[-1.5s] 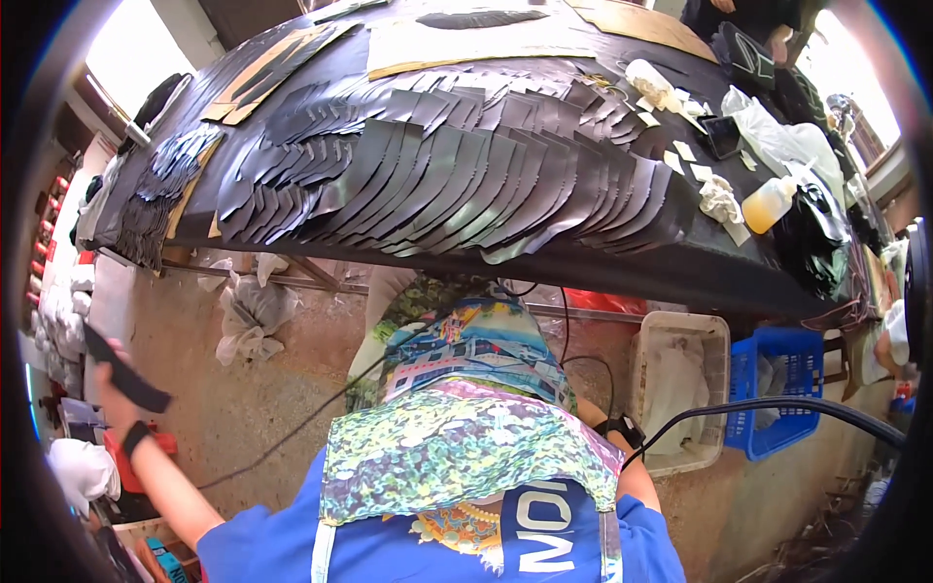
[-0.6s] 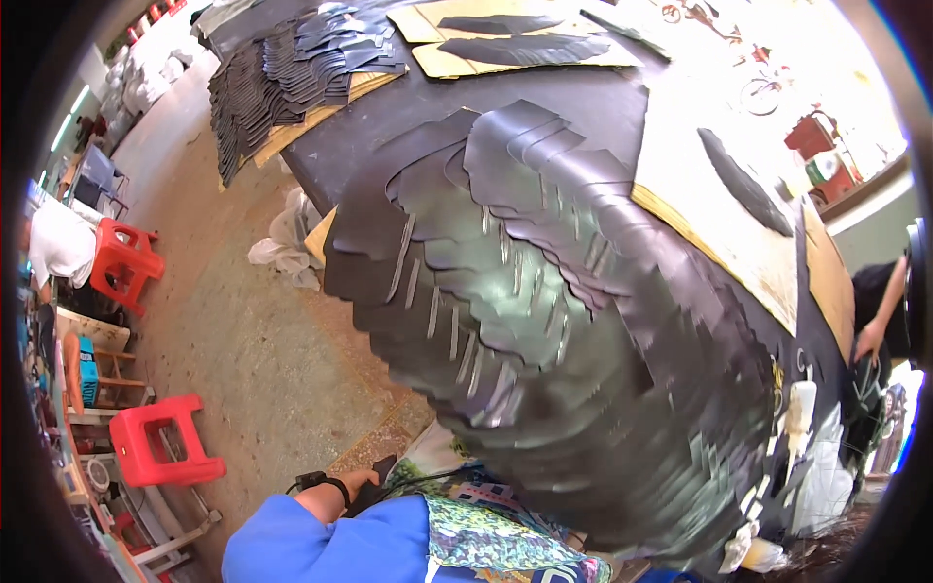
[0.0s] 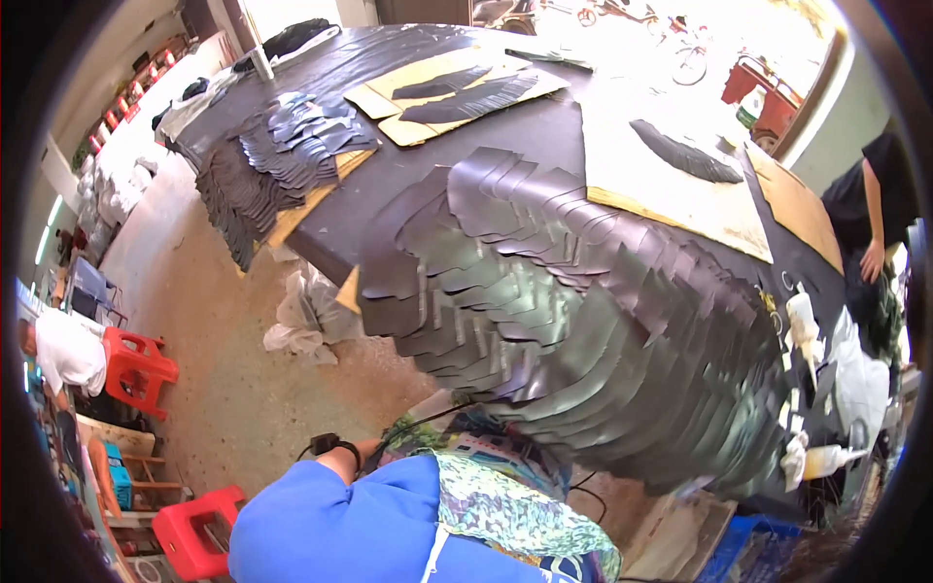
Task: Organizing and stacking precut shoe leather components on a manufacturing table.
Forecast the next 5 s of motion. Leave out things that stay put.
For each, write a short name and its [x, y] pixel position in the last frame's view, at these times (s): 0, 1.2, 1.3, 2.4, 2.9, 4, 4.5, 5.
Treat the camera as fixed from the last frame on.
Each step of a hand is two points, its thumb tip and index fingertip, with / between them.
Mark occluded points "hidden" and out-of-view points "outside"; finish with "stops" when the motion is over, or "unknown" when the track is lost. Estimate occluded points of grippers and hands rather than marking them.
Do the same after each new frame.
stack of black leather pieces: hidden [460, 358] [461, 357] [482, 312] [462, 307] [463, 317] [462, 319] [458, 312]
curved black leather piece: hidden hidden hidden [629, 307] [618, 254] [605, 267] [602, 267] [594, 253]
left hand: [384, 454]/[387, 455] [466, 363]/[493, 330] [469, 363]/[496, 328] [483, 331]/[516, 287] [455, 336]/[490, 297] [454, 353]/[472, 339] [453, 357]/[473, 343] [455, 341]/[478, 307]
right hand: [563, 485]/[563, 474] [492, 383]/[500, 334] [493, 379]/[502, 328] [649, 264]/[644, 251] [606, 231]/[608, 227] [591, 253]/[596, 251] [589, 248]/[594, 248] [586, 244]/[596, 225]

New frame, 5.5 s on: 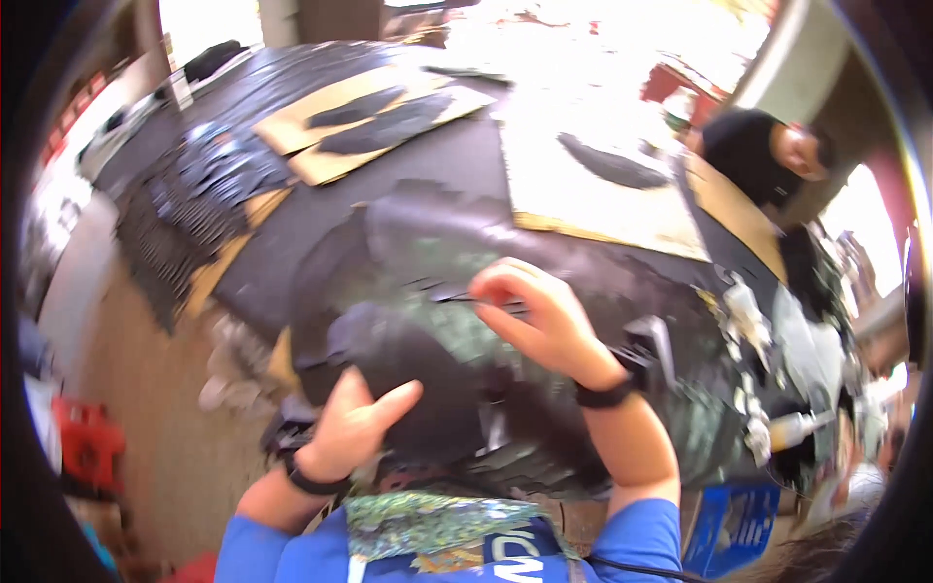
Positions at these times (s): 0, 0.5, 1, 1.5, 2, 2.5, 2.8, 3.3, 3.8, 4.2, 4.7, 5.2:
stack of black leather pieces: [405, 382] [399, 369] [401, 372] [398, 372] [401, 378] [401, 385] [397, 379] [417, 407] [425, 419] [481, 482] [509, 496] [523, 477]
curved black leather piece: hidden hidden hidden hidden hidden hidden [429, 376] [524, 331] [564, 357] [548, 363] [545, 367] [543, 369]
left hand: [417, 387]/[424, 353] [432, 394]/[438, 357] [435, 396]/[434, 363] [442, 396]/[430, 345] [433, 398]/[430, 349] [429, 398]/[428, 351] [428, 399]/[432, 360] [420, 413]/[425, 364] [423, 456]/[424, 439] [444, 495]/[481, 471] [485, 493]/[517, 476] [487, 477]/[525, 453]
right hand: [483, 314]/[481, 294] [442, 387]/[436, 352] [443, 374]/[436, 356] [441, 372]/[434, 352] [445, 374]/[437, 352] [449, 384]/[436, 365] [441, 399]/[433, 364] [553, 320]/[541, 309] [581, 329]/[578, 320] [534, 355]/[536, 339] stops

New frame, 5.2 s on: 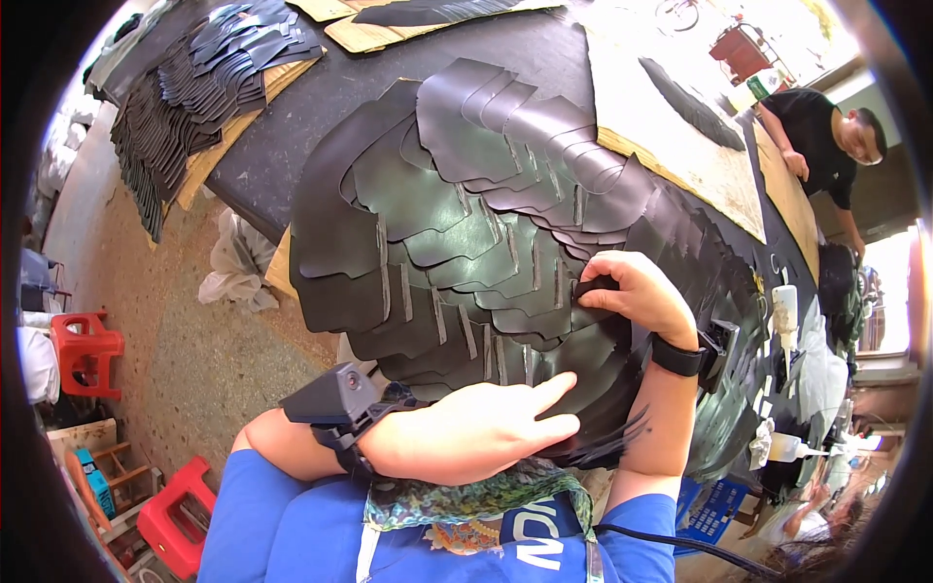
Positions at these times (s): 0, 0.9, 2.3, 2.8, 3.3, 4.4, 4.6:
stack of black leather pieces: [561, 452] [547, 348] [506, 363] [476, 364] [490, 351] [481, 348] [482, 348]
curved black leather piece: [595, 318] [605, 293] hidden hidden hidden hidden hidden
curved black leather piece: hidden hidden [579, 333] [685, 253] [739, 205] stops
left hand: [519, 444]/[570, 424] [533, 401]/[558, 352] [534, 399]/[552, 353] [461, 383]/[485, 337] [505, 397]/[522, 347] [517, 383]/[528, 366] [519, 385]/[529, 369]
right hand: [584, 301]/[589, 279] [584, 283]/[604, 258] [602, 371]/[605, 360] [780, 287]/[778, 286] [600, 410]/[611, 365] [526, 376]/[526, 335] [525, 376]/[526, 337]

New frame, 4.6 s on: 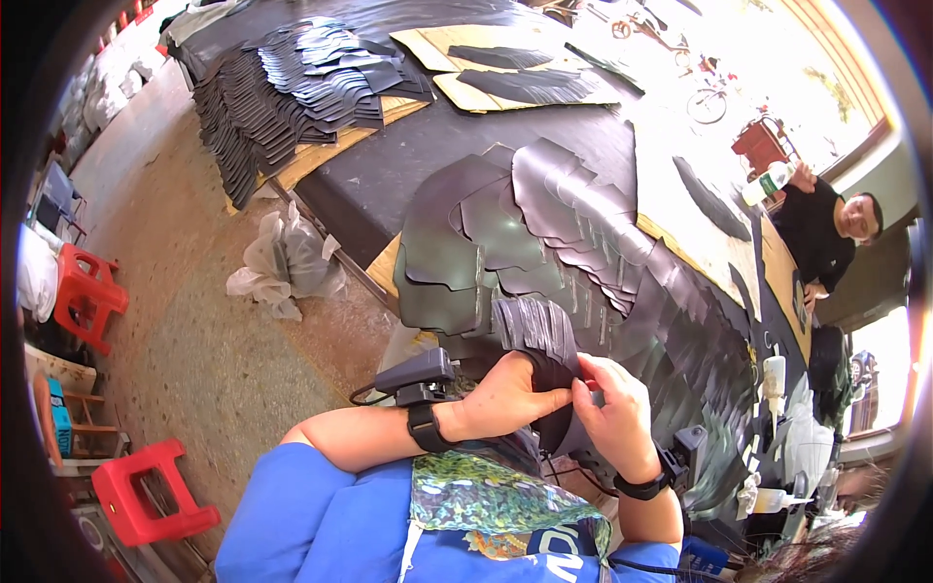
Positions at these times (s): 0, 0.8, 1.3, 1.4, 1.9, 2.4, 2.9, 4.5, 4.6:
stack of black leather pieces: [545, 361] [541, 401] [591, 442] [597, 440] [588, 437] [584, 442] [584, 444] outside outside
curved black leather piece: hidden [648, 325] [625, 337] [624, 338] [619, 342] [617, 339] [618, 341] [720, 367] [720, 367]
left hand: [572, 391]/[578, 382] [520, 433]/[555, 412] [555, 436]/[553, 424] [561, 430]/[559, 417] [574, 406]/[572, 398] [576, 404]/[569, 397] [575, 400]/[570, 391] unknown
right hand: [575, 386]/[580, 356] [647, 328]/[651, 318] [613, 335]/[616, 320] [614, 334]/[614, 319] [608, 335]/[609, 318] [609, 320]/[612, 313] [603, 317]/[611, 311] unknown

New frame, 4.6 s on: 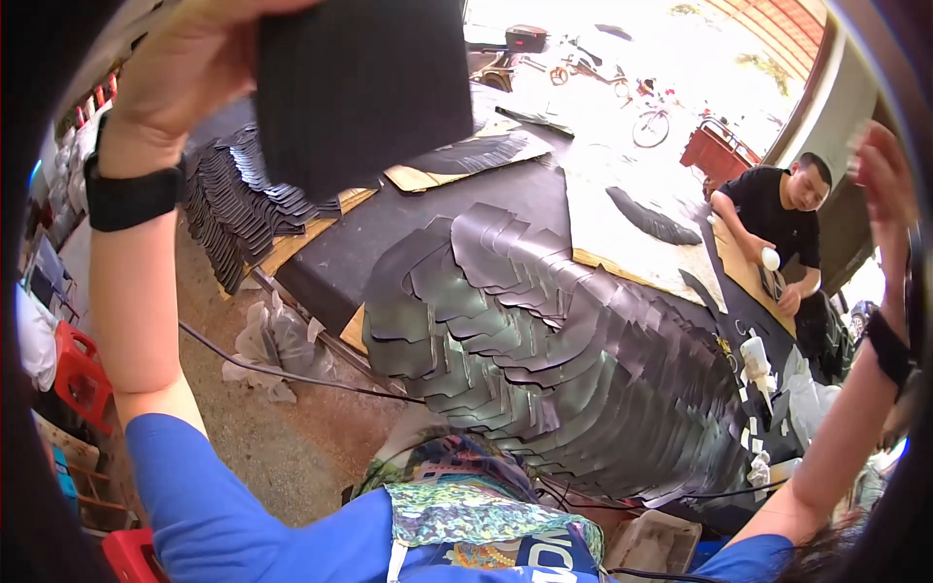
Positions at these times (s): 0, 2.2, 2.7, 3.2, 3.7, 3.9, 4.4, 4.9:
stack of black leather pieces: [364, 85] [528, 351] [536, 354] [549, 329] [547, 248] [548, 253] [548, 265] [539, 260]
left hand: outside [522, 337]/[525, 331] [522, 338]/[526, 340] [520, 321]/[533, 323] [542, 244]/[551, 234] [552, 258]/[554, 249] [559, 265]/[566, 271] [561, 262]/[564, 261]
right hand: [835, 143]/[827, 126] [574, 308]/[578, 305] [569, 303]/[576, 300] [560, 307]/[574, 296] [559, 264]/[571, 230] [551, 277]/[567, 236] [569, 274]/[566, 242] [551, 273]/[556, 239]

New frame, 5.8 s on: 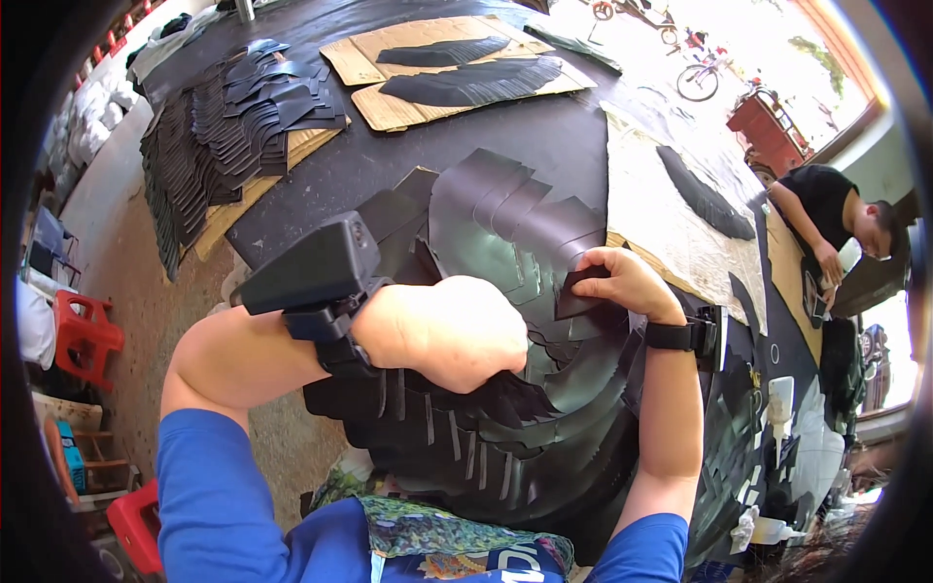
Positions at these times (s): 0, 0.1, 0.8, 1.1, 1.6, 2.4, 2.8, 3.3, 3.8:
stack of black leather pieces: [488, 391] [496, 391] [522, 378] [532, 370] [542, 340] [510, 267] [506, 257] [489, 359] [496, 362]
curved black leather piece: hidden hidden hidden hidden hidden hidden [607, 226] [560, 275] [556, 276]
left hand: [474, 369]/[482, 363] [480, 368]/[486, 363] [500, 357]/[511, 355] [500, 351]/[520, 350] [507, 334]/[532, 327] [549, 246]/[551, 222] [471, 276]/[477, 268] [463, 344]/[484, 337] [475, 347]/[492, 341]
right hand: [576, 290]/[579, 277] [575, 291]/[576, 278] [573, 290]/[574, 280] [569, 287]/[572, 278] [554, 285]/[565, 266] [534, 271]/[536, 216] [630, 214]/[624, 201] [550, 270]/[551, 258] [546, 270]/[548, 258]

